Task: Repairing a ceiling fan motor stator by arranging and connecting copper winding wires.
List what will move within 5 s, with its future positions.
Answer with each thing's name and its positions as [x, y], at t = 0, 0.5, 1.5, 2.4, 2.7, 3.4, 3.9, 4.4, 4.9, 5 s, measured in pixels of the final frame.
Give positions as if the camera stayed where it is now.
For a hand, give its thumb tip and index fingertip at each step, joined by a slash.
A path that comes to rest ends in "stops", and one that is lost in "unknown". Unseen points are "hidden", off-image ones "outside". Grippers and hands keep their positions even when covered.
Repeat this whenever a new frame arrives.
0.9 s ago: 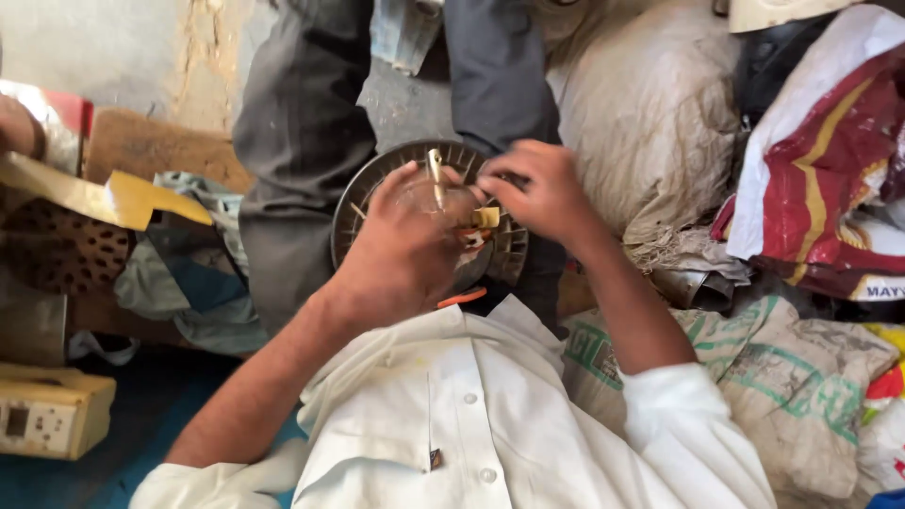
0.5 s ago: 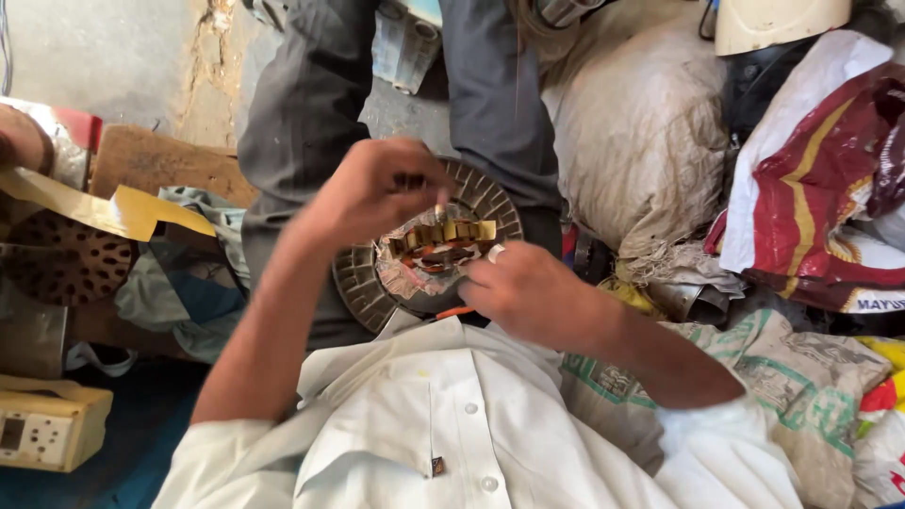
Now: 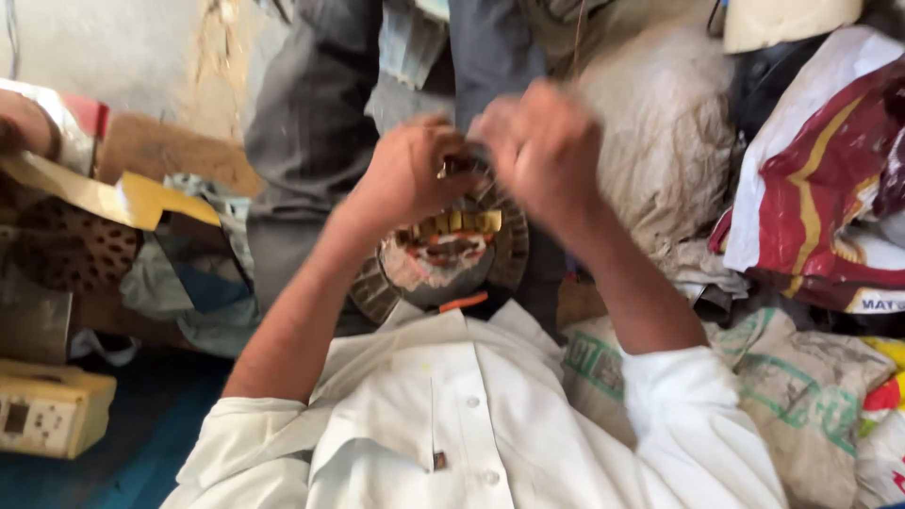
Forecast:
thin copper winding wire: [472, 144] [468, 163] [476, 153] [478, 269] [473, 161] [474, 139] [486, 192] [488, 266] [453, 229] [477, 265]
left hand: [474, 180]/[469, 152] [464, 239]/[472, 230] [478, 182]/[465, 164] [435, 205]/[462, 179] [455, 226]/[471, 208] [467, 171]/[465, 164] [473, 244]/[490, 213] [456, 255]/[474, 240] [436, 193]/[447, 186] [447, 183]/[463, 169]
right hand: [483, 120]/[489, 128] [474, 155]/[478, 145] [481, 146]/[497, 153] [498, 282]/[502, 279] [481, 157]/[486, 152] [478, 127]/[486, 121] [495, 188]/[502, 183] [512, 292]/[502, 282] [468, 243]/[484, 248] [494, 285]/[494, 277]

